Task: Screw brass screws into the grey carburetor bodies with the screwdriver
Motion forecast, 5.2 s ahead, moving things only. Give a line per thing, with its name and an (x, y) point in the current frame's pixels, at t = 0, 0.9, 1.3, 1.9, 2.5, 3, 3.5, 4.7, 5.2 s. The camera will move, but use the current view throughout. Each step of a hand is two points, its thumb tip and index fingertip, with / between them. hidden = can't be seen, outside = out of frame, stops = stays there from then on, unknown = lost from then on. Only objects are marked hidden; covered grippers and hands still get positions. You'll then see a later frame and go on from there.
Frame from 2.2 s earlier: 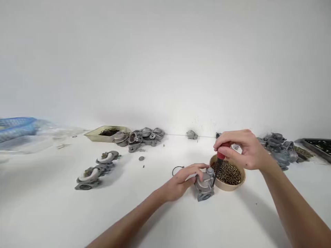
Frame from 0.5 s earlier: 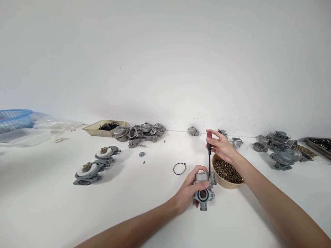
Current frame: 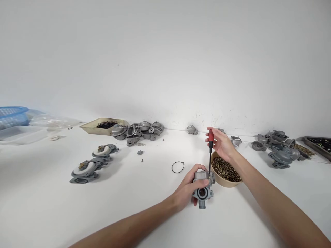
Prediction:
right hand: (211, 130)/(209, 129) (209, 133)/(204, 131) (208, 134)/(204, 130) (207, 136)/(206, 131) (211, 133)/(206, 129) stops

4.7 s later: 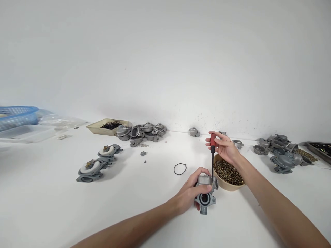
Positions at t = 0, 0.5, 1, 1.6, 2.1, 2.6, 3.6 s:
red-handled screwdriver: (213, 154) (213, 155) (212, 155) (213, 154) (227, 142) (240, 155) (238, 165)
grey carburetor with cover: (205, 193) (205, 193) (205, 193) (207, 194) (203, 180) (205, 177) (205, 181)
left hand: (213, 186)/(209, 177) (213, 186)/(209, 178) (213, 186)/(209, 177) (216, 193)/(209, 180) (210, 187)/(205, 171) (213, 192)/(207, 167) (205, 199)/(205, 173)
right hand: (213, 139)/(209, 133) (213, 138)/(208, 134) (210, 138)/(208, 135) (209, 137)/(208, 132) (231, 125)/(232, 117) (249, 157)/(256, 156) (220, 187)/(216, 175)

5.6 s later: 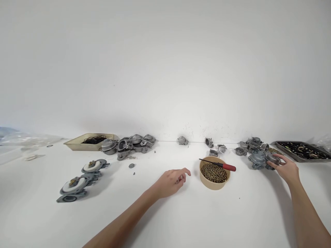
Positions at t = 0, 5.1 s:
bunch of grey metal covers: (252, 146) (236, 147)
right hand: (267, 160)/(272, 157) (241, 137)/(244, 139)

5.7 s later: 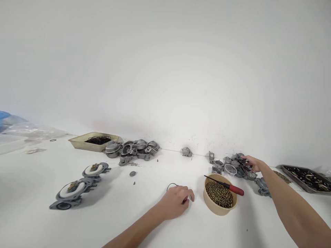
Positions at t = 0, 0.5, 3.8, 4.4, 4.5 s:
bunch of grey metal covers: (235, 167) (231, 166) hidden (197, 162) (198, 163)
left hand: (184, 201)/(192, 202) (184, 201)/(192, 201) (189, 203)/(201, 193) (193, 198)/(198, 184) (193, 198)/(197, 184)

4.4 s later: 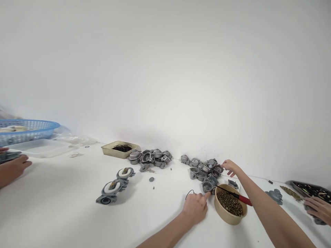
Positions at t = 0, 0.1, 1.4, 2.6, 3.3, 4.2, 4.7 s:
grey carburetor body with white float: (126, 174) (126, 174) (128, 175) (211, 212) (213, 212) (215, 215) (214, 215)
grey metal carburetor cover: hidden hidden hidden hidden (197, 182) (220, 198) (223, 201)
left hand: (206, 204)/(209, 193) (205, 204)/(208, 192) (132, 176)/(131, 171) (215, 228)/(216, 194) (202, 190)/(204, 186) (221, 200)/(212, 201) (227, 217)/(216, 209)
right hand: (220, 166)/(220, 167) (223, 169)/(223, 171) (250, 185)/(245, 184) (229, 209)/(223, 205) (223, 209)/(217, 206) (224, 213)/(226, 188) (223, 212)/(226, 189)

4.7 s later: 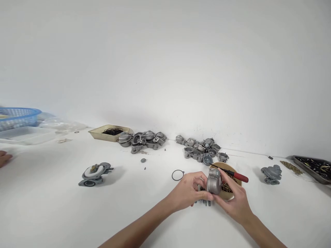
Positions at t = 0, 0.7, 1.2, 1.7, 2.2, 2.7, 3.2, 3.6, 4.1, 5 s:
red-handled screwdriver: (231, 174) (231, 174) (231, 174) (225, 172) (231, 171) (244, 167) (241, 169) (243, 168) (241, 170) (245, 169)
grey metal carburetor cover: (214, 181) (215, 180) (207, 183) (205, 187) stops
left hand: (216, 198)/(206, 189) (203, 206)/(202, 184) (206, 206)/(201, 182) (207, 205)/(205, 179) stops
right hand: (213, 191)/(218, 169) (213, 188)/(216, 167) (207, 193)/(205, 172) (221, 180)/(219, 169) (237, 174)/(236, 175) (249, 164)/(252, 163) (244, 166)/(246, 166) (246, 165)/(249, 165) (244, 168)/(245, 167) (248, 164)/(252, 163)

